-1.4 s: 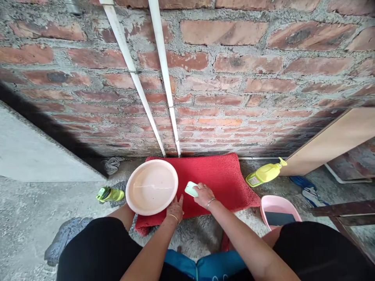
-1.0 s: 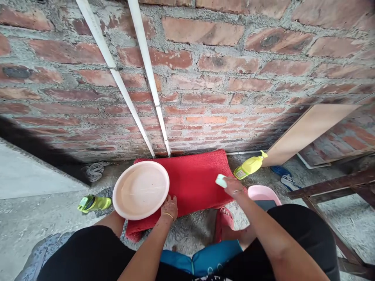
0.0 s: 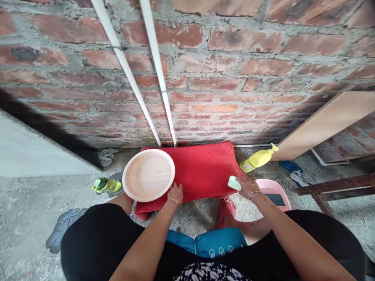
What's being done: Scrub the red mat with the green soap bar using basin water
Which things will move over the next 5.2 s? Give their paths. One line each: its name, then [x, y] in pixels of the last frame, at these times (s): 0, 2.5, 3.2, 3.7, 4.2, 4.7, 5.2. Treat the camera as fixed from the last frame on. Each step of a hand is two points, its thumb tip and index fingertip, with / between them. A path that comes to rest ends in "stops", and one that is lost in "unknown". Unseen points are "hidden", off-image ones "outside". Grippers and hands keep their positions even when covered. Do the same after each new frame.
pale green soap bar: [234, 183] [237, 187] [181, 173] [180, 183] [219, 172] [188, 169] [242, 169]
left hand: [178, 191]/[181, 185] [174, 207]/[172, 202] [169, 206]/[168, 202] unknown
right hand: [241, 190]/[236, 181] [242, 191]/[236, 183] [187, 177]/[181, 171] [187, 189]/[182, 181] [218, 179]/[219, 173] [193, 175]/[188, 168] [244, 175]/[246, 171]

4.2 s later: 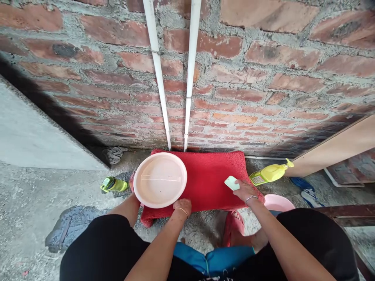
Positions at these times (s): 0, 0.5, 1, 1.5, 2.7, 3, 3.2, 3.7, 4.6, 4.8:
pale green soap bar: [232, 183] [199, 176] [256, 183] [196, 171] [243, 166] [250, 174] [217, 176] [247, 181] [198, 162] [227, 165]
left hand: [186, 208]/[187, 205] [190, 205]/[189, 202] [188, 208]/[189, 201] [189, 213]/[188, 192] [182, 215]/[186, 192] [180, 216]/[186, 193] [180, 216]/[186, 192] [181, 216]/[188, 193] [186, 205]/[189, 194] [187, 205]/[190, 194]
right hand: [232, 191]/[231, 184] [204, 184]/[199, 176] [258, 190]/[259, 185] [200, 180]/[197, 173] [241, 171]/[244, 166] [246, 176]/[251, 175] [219, 185]/[218, 176] [246, 188]/[249, 182] [200, 169]/[200, 162] [222, 168]/[227, 165]

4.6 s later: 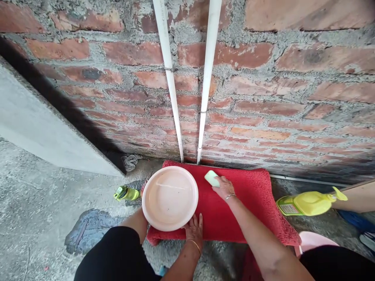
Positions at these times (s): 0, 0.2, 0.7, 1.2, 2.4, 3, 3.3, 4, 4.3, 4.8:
pale green soap bar: [212, 179] [248, 186] [202, 184] [248, 199] hidden [251, 232] [269, 245] [205, 242] [265, 251] [235, 223]
left hand: [196, 228]/[201, 214] [198, 228]/[201, 214] [197, 228]/[201, 213] [199, 230]/[201, 213] [198, 235]/[199, 218] [202, 231]/[201, 222] [202, 230]/[201, 222] [203, 226]/[203, 219] [205, 227]/[206, 220] [203, 232]/[204, 226]
right hand: [214, 187]/[215, 178] [241, 189]/[248, 185] [204, 193]/[204, 186] [239, 206]/[244, 200] unknown

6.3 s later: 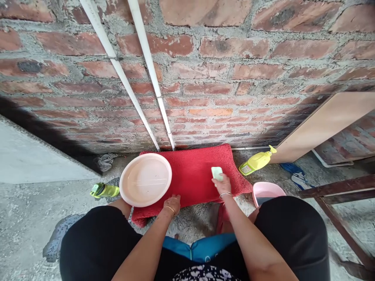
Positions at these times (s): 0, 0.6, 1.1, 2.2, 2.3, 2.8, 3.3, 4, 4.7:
pale green soap bar: [217, 174] [206, 176] [225, 172] [193, 166] [196, 165] [207, 159] [205, 153] [176, 150] [212, 149]
left hand: [178, 205]/[179, 199] [181, 203]/[178, 190] [190, 184]/[185, 174] [191, 173]/[185, 165] stops
right hand: [214, 178]/[219, 174] [208, 185]/[208, 176] [220, 174]/[226, 173] [192, 171]/[195, 165] [195, 171]/[197, 165] [204, 164]/[208, 160] [203, 158]/[206, 153] [177, 154]/[177, 150] [209, 153]/[214, 149]

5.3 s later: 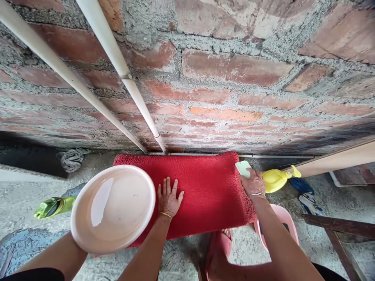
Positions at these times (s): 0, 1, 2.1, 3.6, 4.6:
pale green soap bar: [244, 169] [184, 171] [209, 195] [196, 207] [164, 207]
right hand: [241, 175]/[246, 169] [186, 180]/[186, 171] [213, 207]/[213, 194] [191, 218]/[193, 205] [171, 219]/[167, 204]

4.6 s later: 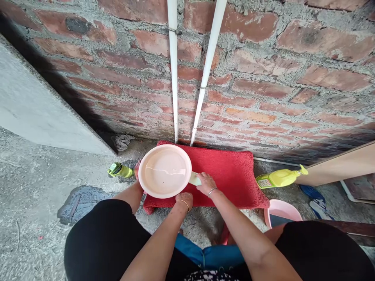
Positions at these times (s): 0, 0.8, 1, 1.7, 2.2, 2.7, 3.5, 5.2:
pale green soap bar: [195, 179] [193, 189] [214, 187] [217, 198] [191, 194] [241, 188] [214, 180] [218, 167]
left hand: [188, 204]/[189, 199] [178, 217]/[181, 211] [178, 216]/[181, 210] [186, 232]/[186, 222] unknown
right hand: [200, 187]/[197, 177] [202, 196]/[195, 187] [220, 195]/[215, 185] [225, 208]/[218, 196] [199, 200]/[192, 190] [248, 198]/[244, 187] [216, 189]/[217, 179] [224, 172]/[220, 167]

